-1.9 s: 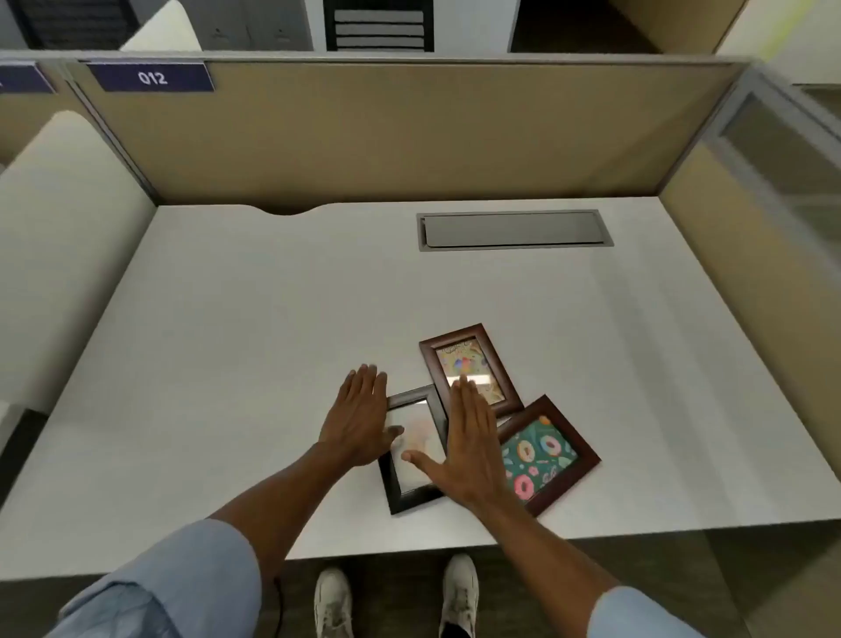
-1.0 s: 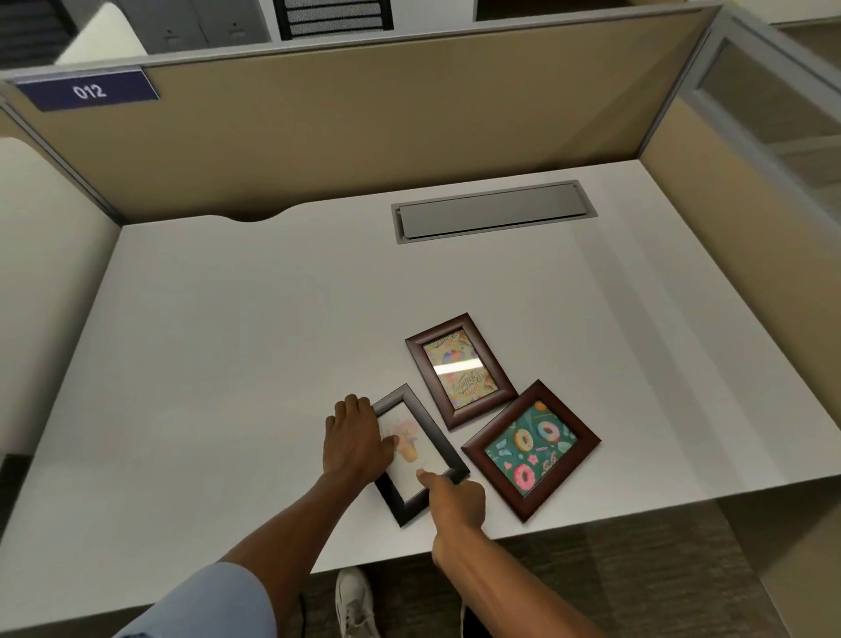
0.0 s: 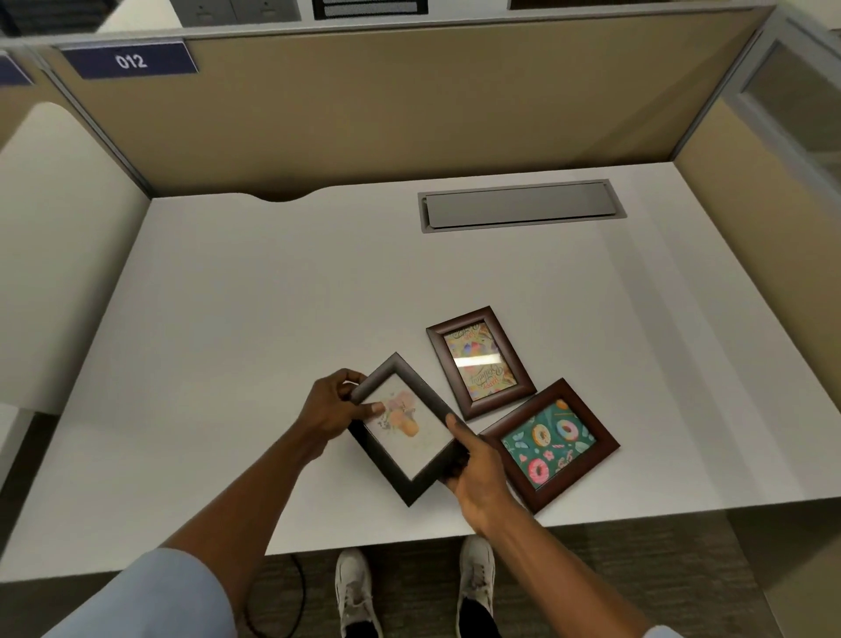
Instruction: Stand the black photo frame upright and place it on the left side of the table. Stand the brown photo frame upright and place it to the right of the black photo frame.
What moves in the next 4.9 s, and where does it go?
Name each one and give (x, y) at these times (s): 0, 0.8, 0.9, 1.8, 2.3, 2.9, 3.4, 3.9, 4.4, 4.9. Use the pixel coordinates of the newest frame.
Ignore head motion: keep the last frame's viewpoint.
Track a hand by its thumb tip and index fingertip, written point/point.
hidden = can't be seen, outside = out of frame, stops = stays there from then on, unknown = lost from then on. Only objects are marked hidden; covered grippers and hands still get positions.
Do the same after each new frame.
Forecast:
black photo frame with flower picture: (405, 428) (392, 395) (386, 393) (301, 368) (219, 351) (139, 347) (135, 348) stops
left hand: (381, 411)/(365, 391) (381, 377)/(368, 347) (376, 378)/(362, 359) (244, 446)/(187, 401) (168, 417)/(114, 415) (154, 421)/(103, 428) (157, 421)/(104, 429) (159, 419)/(104, 427) (239, 423)/(205, 430) (427, 367)/(414, 361)
right hand: (443, 426)/(436, 428) (407, 400)/(403, 374) (402, 399)/(398, 371) (317, 375)/(306, 355) (238, 358)/(227, 341) (159, 350)/(144, 335) (156, 350)/(140, 335) (193, 354)/(183, 328) (349, 339)/(353, 314) (498, 366)/(524, 339)

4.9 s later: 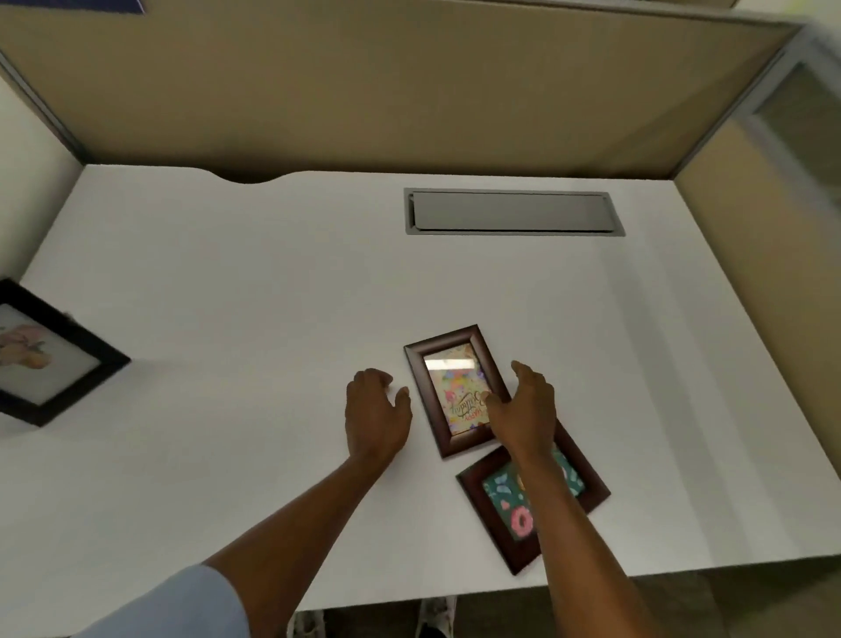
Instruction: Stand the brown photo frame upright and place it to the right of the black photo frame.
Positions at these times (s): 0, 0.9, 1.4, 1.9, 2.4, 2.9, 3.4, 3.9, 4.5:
brown photo frame with birthday picture: (459, 389) (464, 378) (470, 377) (443, 357) (447, 363) (418, 365) (349, 356) (267, 333) (176, 299)
left hand: (402, 394)/(388, 385) (448, 374)/(395, 348) (464, 370)/(457, 354) (429, 352)/(425, 337) (427, 357)/(422, 343) (397, 371)/(381, 344) (240, 425)/(186, 412) (127, 439)/(45, 451) (113, 438)/(27, 455)
right hand: (483, 398)/(513, 367) (501, 375)/(512, 346) (472, 340)/(476, 305) (467, 370)/(474, 358) (460, 381)/(467, 357) (435, 375)/(433, 352) (365, 363)/(361, 342) (272, 335)/(269, 317) (169, 294)/(178, 281)

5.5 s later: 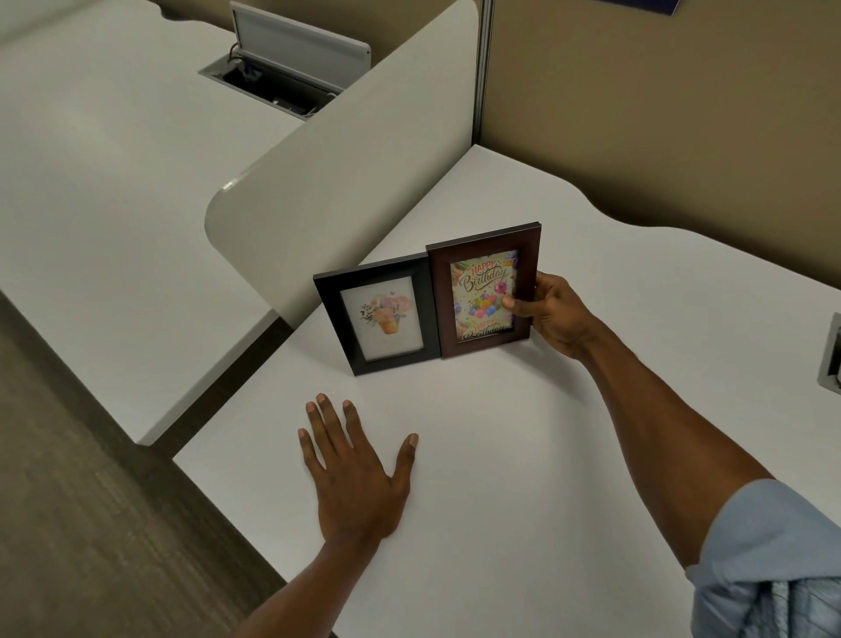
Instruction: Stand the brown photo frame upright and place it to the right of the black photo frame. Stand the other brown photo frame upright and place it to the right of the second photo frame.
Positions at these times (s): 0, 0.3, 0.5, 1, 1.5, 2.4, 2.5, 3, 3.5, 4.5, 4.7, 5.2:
brown photo frame with donut picture: outside outside outside outside outside outside outside outside outside (664, 371) (631, 336) (598, 288)
left hand: (408, 436)/(342, 401) (409, 437)/(344, 401) (410, 440)/(344, 401) (514, 514)/(481, 469) outside outside outside outside outside (489, 467)/(428, 417) (479, 449)/(406, 407) (472, 445)/(402, 403)
right hand: (500, 304)/(494, 280) (519, 320)/(531, 285) (560, 356)/(578, 318) (697, 575)/(733, 540) outside outside outside outside outside (702, 382)/(676, 356) (669, 342)/(645, 323) (634, 287)/(613, 273)

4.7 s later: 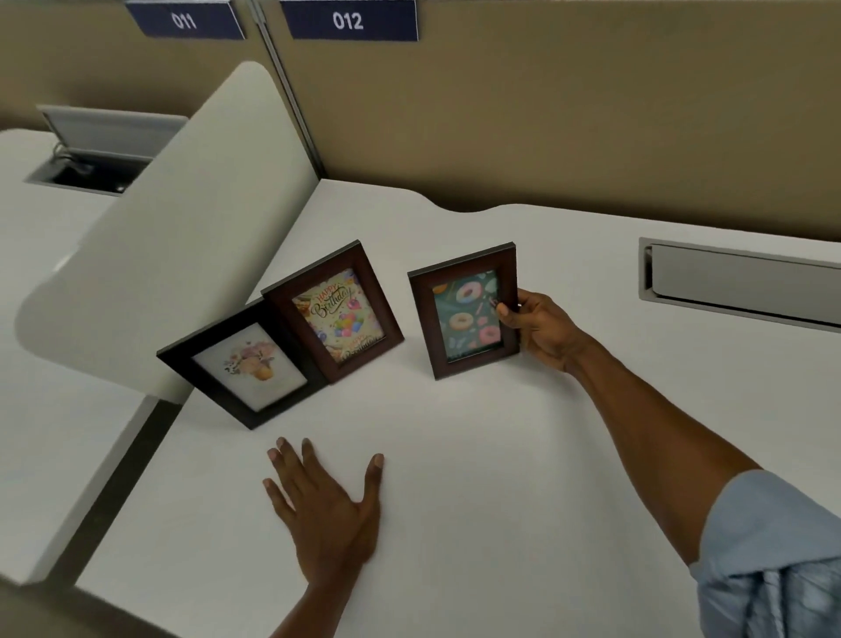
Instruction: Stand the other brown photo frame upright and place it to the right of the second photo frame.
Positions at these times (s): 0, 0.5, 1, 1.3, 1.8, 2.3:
brown photo frame with donut picture: (467, 312) (435, 279) (422, 270) stops
right hand: (496, 307)/(483, 296) (460, 269)/(448, 261) (449, 260)/(436, 254) (449, 266)/(437, 257) (444, 278)/(437, 266) (451, 281)/(465, 257)

